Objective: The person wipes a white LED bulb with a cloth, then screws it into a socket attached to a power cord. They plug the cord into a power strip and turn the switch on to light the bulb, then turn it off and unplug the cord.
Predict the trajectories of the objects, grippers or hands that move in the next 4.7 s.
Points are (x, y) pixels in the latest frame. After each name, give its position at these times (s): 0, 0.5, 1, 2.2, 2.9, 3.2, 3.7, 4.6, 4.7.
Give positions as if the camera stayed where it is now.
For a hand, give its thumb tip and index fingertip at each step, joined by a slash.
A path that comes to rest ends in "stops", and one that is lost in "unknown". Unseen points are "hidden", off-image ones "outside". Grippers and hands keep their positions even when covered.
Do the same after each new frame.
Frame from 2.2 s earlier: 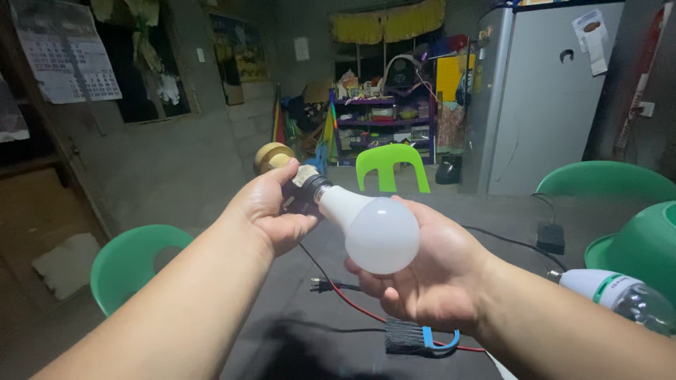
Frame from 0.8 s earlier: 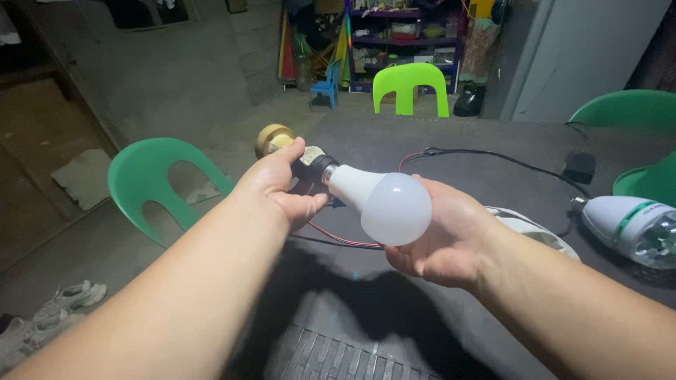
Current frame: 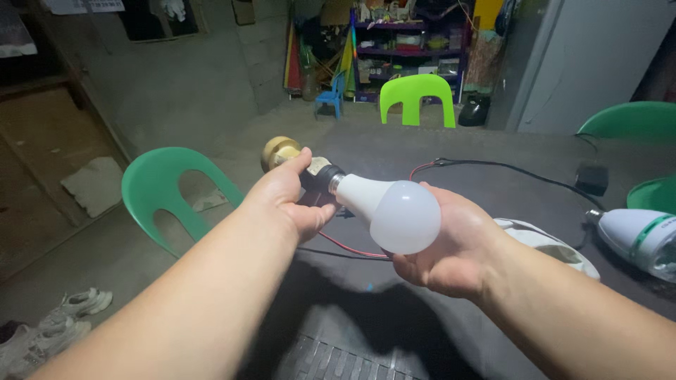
white LED bulb: (393, 211) (381, 196) (379, 183) (384, 163) (396, 129) (406, 124) (402, 120) stops
bulb socket with power cord: (307, 170) (293, 164) (290, 158) (297, 124) (312, 94) (316, 80) (309, 84) (310, 71) (310, 75)
left hand: (304, 150)/(313, 162) (288, 145)/(297, 160) (307, 147)/(291, 148) (297, 100)/(304, 117) (311, 68)/(321, 85) (315, 52)/(326, 72) (306, 55)/(310, 76) (309, 44)/(317, 68) (309, 44)/(317, 68)
right hand: (422, 183)/(392, 196) (426, 146)/(382, 182) (413, 139)/(376, 198) (424, 121)/(373, 182) (421, 99)/(409, 132) (452, 83)/(398, 152) (452, 65)/(413, 112) (442, 64)/(389, 167) (446, 80)/(410, 137)

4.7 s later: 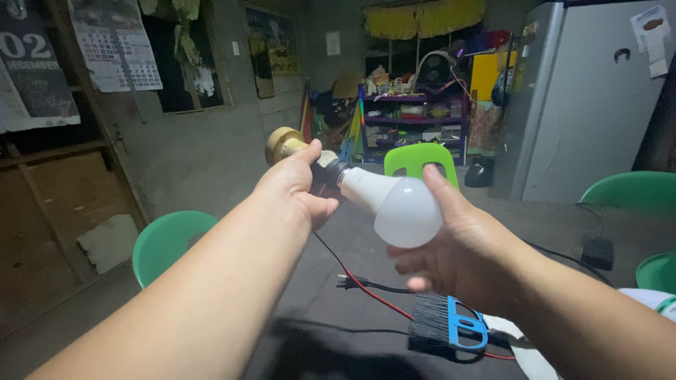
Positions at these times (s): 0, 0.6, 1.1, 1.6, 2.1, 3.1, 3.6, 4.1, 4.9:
white LED bulb: (395, 206) (389, 200) (395, 195) (398, 194) (397, 190) (401, 184) (403, 184) (398, 181) (392, 182)
right hand: (433, 172)/(405, 218) (390, 209)/(392, 183) (422, 163)/(401, 199) (434, 161)/(414, 179) (429, 166)/(408, 200) (422, 167)/(410, 171) (450, 152)/(418, 201) (398, 212)/(407, 143) (386, 213)/(409, 144)

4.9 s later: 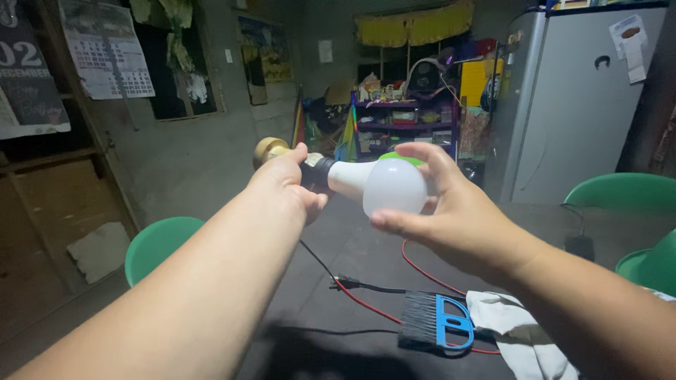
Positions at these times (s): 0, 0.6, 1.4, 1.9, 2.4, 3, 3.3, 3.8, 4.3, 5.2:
white LED bulb: (381, 188) (385, 190) (392, 190) (391, 189) (387, 184) (388, 203) (402, 213) (417, 216) (425, 211) (404, 209)
bulb socket with power cord: (303, 165) (307, 162) (320, 168) (314, 168) (312, 168) (315, 166) (334, 150) (353, 149) (354, 133) (339, 146)
left hand: (302, 143)/(308, 157) (303, 142)/(306, 155) (323, 146)/(324, 162) (321, 146)/(324, 159) (317, 147)/(320, 157) (327, 146)/(326, 159) (352, 143)/(349, 154) (352, 138)/(356, 153) (365, 131)/(365, 143) (367, 143)/(361, 165)
right hand: (374, 217)/(396, 151) (382, 186)/(387, 172) (368, 224)/(381, 163) (366, 218)/(392, 141) (373, 222)/(377, 156) (389, 201)/(398, 143) (390, 214)/(394, 186) (436, 180)/(403, 202) (450, 174)/(381, 204) (393, 205)/(389, 184)

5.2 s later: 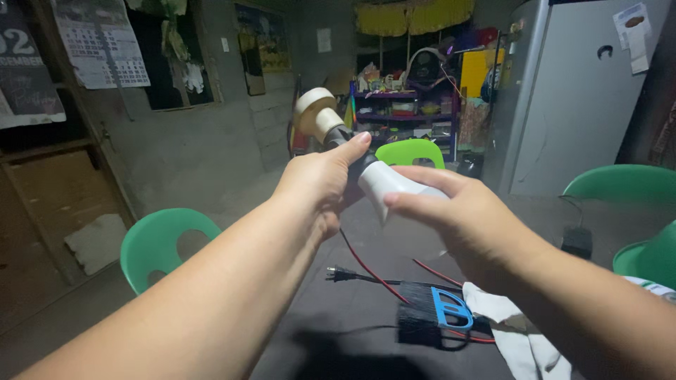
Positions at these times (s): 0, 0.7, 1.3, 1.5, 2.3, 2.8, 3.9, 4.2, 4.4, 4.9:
white LED bulb: (404, 198) (426, 211) (399, 209) (365, 238) (287, 286) (310, 264) (384, 327) (395, 361) (393, 379) outside
bulb socket with power cord: (337, 134) (360, 122) (343, 146) (338, 150) (339, 163) (330, 146) (400, 217) (408, 254) (411, 270) (400, 297)
white cloth: (513, 334) (513, 334) (513, 334) (513, 334) (513, 334) (513, 334) outside outside stops
blue hand brush: (435, 307) (435, 307) (435, 307) (435, 307) (435, 307) (435, 307) (435, 307) (480, 325) (467, 325) (459, 337)
left hand: (367, 130)/(360, 153) (380, 121)/(383, 139) (373, 151)/(369, 169) (373, 163)/(375, 177) (336, 121)/(360, 161) (344, 114)/(354, 140) (414, 194)/(422, 212) (425, 233)/(425, 254) (426, 248)/(427, 271) (417, 276)/(414, 300)
right hand: (393, 194)/(388, 173) (444, 169)/(405, 184) (389, 214)/(391, 210) (412, 201)/(381, 212) (391, 210)/(383, 223) (418, 216)/(410, 214) (664, 328)/(656, 337) (610, 376)/(592, 357) (526, 369)/(538, 331) outside/(532, 349)

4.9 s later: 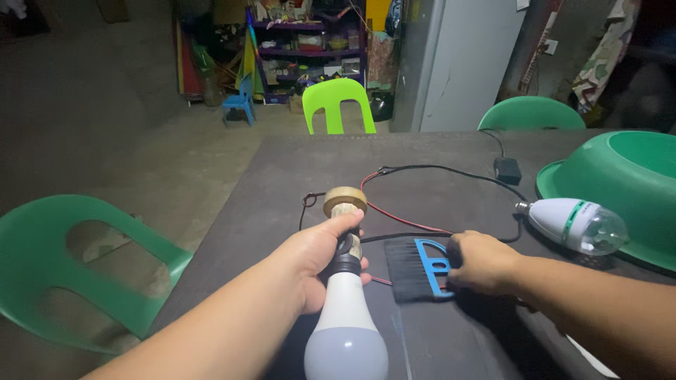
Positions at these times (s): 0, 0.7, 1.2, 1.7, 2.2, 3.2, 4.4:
white LED bulb: (345, 338) (379, 328) (388, 325) (366, 320) (321, 327) hidden (305, 280)
bulb socket with power cord: (345, 236) (381, 234) (406, 238) (387, 228) (378, 241) (386, 239) (424, 236)
blue hand brush: (426, 269) (519, 222) (594, 300) (603, 300) stops
disco bulb with green stripe: (575, 224) (575, 224) (575, 224) (575, 224) (575, 224) (575, 224) (554, 205)
left hand: (360, 213)/(359, 236) (384, 218)/(378, 240) (396, 228)/(389, 248) (375, 220)/(370, 234) (379, 267)/(353, 252) (375, 276)/(353, 244) (418, 244)/(387, 205)
right hand: (450, 282)/(454, 255) (520, 241)/(535, 213) (587, 288)/(577, 256) (455, 299)/(459, 292) (418, 255)/(423, 252) (418, 266)/(415, 259) (528, 232)/(559, 190)

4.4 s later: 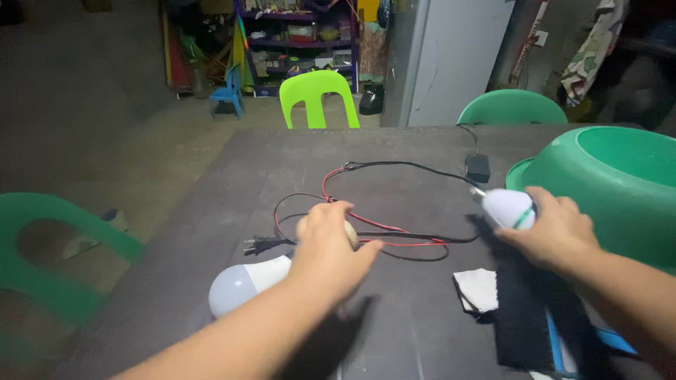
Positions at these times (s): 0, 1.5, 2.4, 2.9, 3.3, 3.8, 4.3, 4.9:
white cloth: (481, 292) (481, 292) (430, 210) (472, 252) (474, 270) (477, 251) (488, 211) (508, 158)
blue hand brush: (552, 329) (637, 363) (672, 339) (672, 339) (672, 339) hidden hidden hidden
disco bulb with green stripe: (511, 210) (437, 243) (393, 229) (448, 222) (412, 193) (445, 208) (450, 205) (500, 232)
left hand: (379, 249)/(349, 208) (370, 200)/(417, 234) (398, 191)/(437, 200) (419, 176)/(440, 195) (416, 177)/(348, 188) (437, 166)/(444, 190) (468, 198)/(411, 186) (495, 206)/(493, 217)
right hand: (496, 234)/(527, 191) (614, 296)/(629, 306) (454, 242)/(441, 212) (478, 195)/(436, 196) (480, 232)/(449, 233) (463, 191)/(431, 208) (508, 176)/(472, 191) (488, 169)/(443, 188)

